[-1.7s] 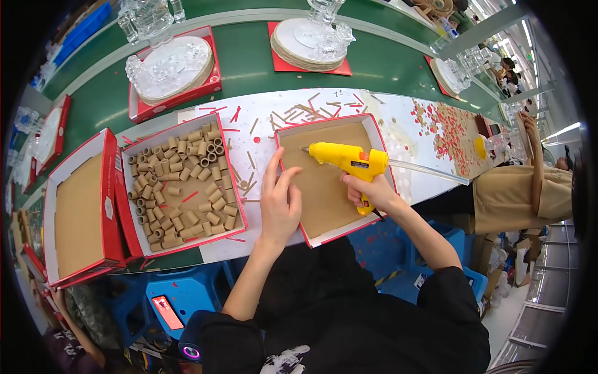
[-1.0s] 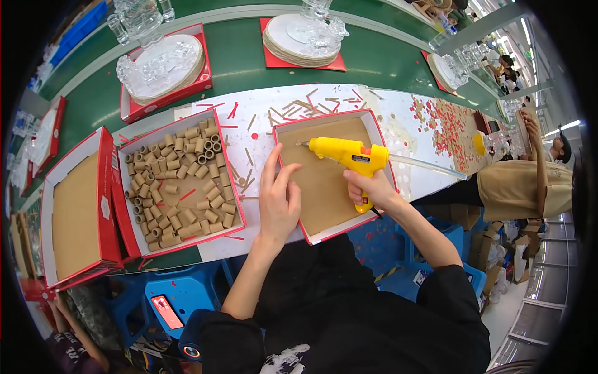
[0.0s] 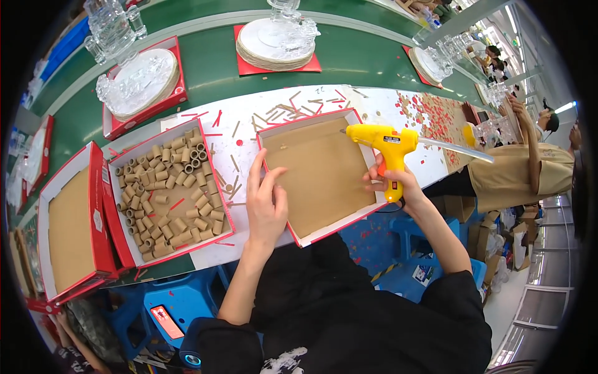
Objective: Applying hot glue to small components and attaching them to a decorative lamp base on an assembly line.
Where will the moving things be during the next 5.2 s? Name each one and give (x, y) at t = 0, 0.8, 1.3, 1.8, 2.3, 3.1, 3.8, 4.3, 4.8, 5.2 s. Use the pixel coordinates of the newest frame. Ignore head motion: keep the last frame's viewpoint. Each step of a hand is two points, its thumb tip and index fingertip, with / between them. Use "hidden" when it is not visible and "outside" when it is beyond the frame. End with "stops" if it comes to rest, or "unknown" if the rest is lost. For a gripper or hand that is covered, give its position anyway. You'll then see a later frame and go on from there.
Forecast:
yellow hot glue gun: (388, 144) (373, 150) (378, 143) (383, 171) (372, 185) (378, 184) (361, 219) (364, 220) (365, 222) (388, 213)
right hand: (387, 173)/(377, 162) (365, 166)/(367, 176) (368, 161)/(370, 172) (380, 194)/(371, 192) (367, 208)/(368, 211) (371, 207)/(371, 209) (367, 245)/(364, 247) (367, 246)/(367, 247) (367, 247)/(367, 248) (394, 240)/(376, 234)

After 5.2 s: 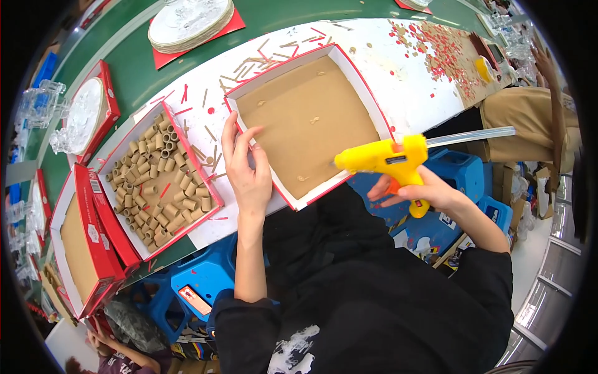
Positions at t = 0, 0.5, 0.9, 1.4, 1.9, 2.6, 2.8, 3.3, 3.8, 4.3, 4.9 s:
yellow hot glue gun: (392, 160) (420, 148) (421, 148) (422, 146) (413, 146) (405, 66) (414, 79) (414, 80) (404, 79) (411, 76) (410, 79)
clear decorative lamp on round white base with red card: (191, 21) (191, 21) (191, 21) (191, 21) (191, 21) (191, 21) (191, 21) outside (268, 77) (373, 83) (371, 95)
right hand: (400, 194)/(381, 184) (418, 175)/(419, 179) (416, 175)/(418, 178) (416, 172)/(420, 175) (412, 170)/(416, 162) (394, 77)/(394, 91) (404, 86)/(400, 98) (407, 85)/(402, 92) (402, 88)/(399, 96) (413, 86)/(408, 94) (414, 86)/(408, 93)

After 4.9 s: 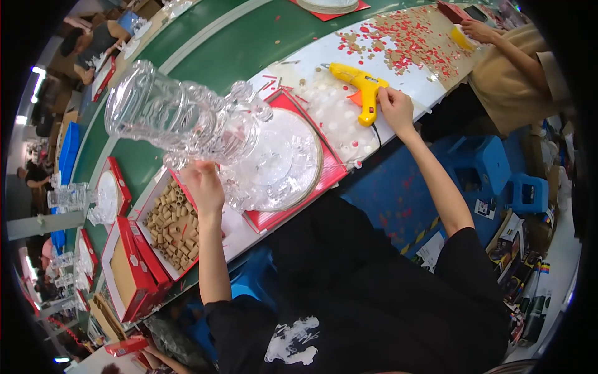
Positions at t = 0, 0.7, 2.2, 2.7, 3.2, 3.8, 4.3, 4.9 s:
shallow red cardboard box tray: (285, 161) (285, 161) (285, 161) (271, 164) (282, 153) (280, 152) (251, 185) (239, 258)
clear decorative lamp on round white base with red card: (238, 145) (255, 154) (279, 137) (272, 134) (284, 132) (285, 134) (254, 193) (290, 278)
left hand: (198, 162)/(204, 179) (178, 165)/(205, 134) (257, 158)/(248, 138) (222, 152)/(218, 144) (277, 219)/(270, 204) (278, 229)/(276, 217) (271, 235)/(263, 222) (269, 189)/(272, 166)
right hand: (379, 88)/(379, 97) (385, 94)/(385, 103) (276, 133)/(263, 122) (305, 113)/(295, 95) (340, 182)/(339, 175) (339, 104)/(332, 91) (285, 215)/(255, 144) (352, 345)/(293, 296)

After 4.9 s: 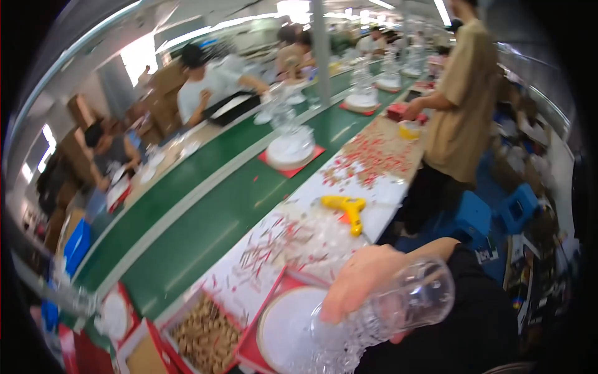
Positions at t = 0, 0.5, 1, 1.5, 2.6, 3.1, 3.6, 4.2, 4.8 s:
yellow hot glue gun: (348, 208) (348, 208) (348, 208) (340, 209) (347, 215) (359, 255) (354, 289) stops
shallow red cardboard box tray: (294, 327) (326, 323) (268, 285) (271, 279) stops
clear decorative lamp on round white base with red card: (336, 323) (316, 295) (252, 268) (240, 262) stops
left hand: (296, 296)/(293, 281) (248, 322)/(242, 308) (193, 348)/(184, 338) (217, 337)/(209, 331) (364, 327)/(359, 315) (285, 324)/(281, 314) (286, 319)/(279, 309) (293, 322)/(284, 311) (296, 324)/(284, 315)
right hand: (396, 342)/(345, 307) (319, 305)/(288, 263) (223, 266)/(213, 238) (345, 233)/(358, 229) (359, 239)/(336, 227) (372, 278)/(362, 273) (368, 306)/(364, 305) stops

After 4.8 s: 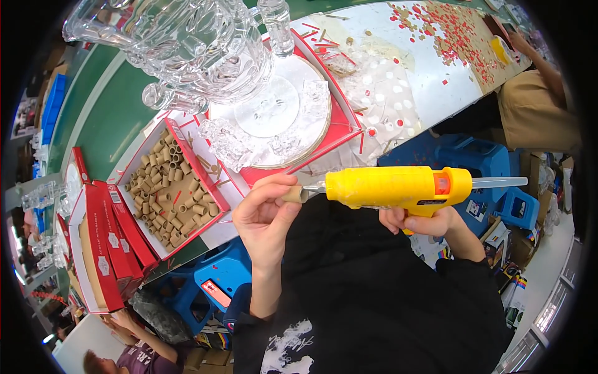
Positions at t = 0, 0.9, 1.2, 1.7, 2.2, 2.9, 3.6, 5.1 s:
yellow hot glue gun: (404, 190) (404, 195) (418, 170) (411, 81) (413, 84) (413, 84) (413, 84) (405, 86)
short brown cardboard tube: (293, 194) (294, 193) (286, 187) (297, 188) (395, 164) (375, 138) (366, 137) (344, 143)
small white plastic piece: hidden hidden hidden hidden hidden (356, 141) (355, 143) (335, 147)
left hand: (297, 205)/(285, 187) (296, 202)/(281, 188) (288, 193)/(275, 176) (309, 194)/(298, 179) (379, 178)/(376, 152) (353, 148)/(354, 132) (354, 148)/(353, 132) (335, 151)/(331, 138)
right hand: (406, 225)/(403, 222) (408, 230)/(406, 228) (417, 209)/(405, 201) (426, 100)/(427, 101) (407, 166)/(395, 156) (385, 131)/(376, 131) (374, 134)/(369, 131) (420, 102)/(426, 98)

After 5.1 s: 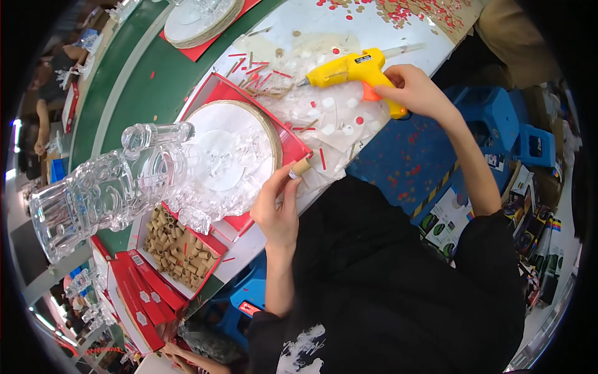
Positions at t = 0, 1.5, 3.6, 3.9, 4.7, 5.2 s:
yellow hot glue gun: (359, 71) (388, 145) (367, 63) (371, 64) (368, 65) (366, 61)
short brown cardboard tube: (302, 166) (297, 171) (292, 159) (292, 162) (300, 162) hidden
right hand: (379, 83)/(387, 75) (401, 180)/(378, 163) (363, 93)/(360, 82) (365, 91)/(360, 82) (364, 94)/(358, 84) (362, 89)/(358, 76)

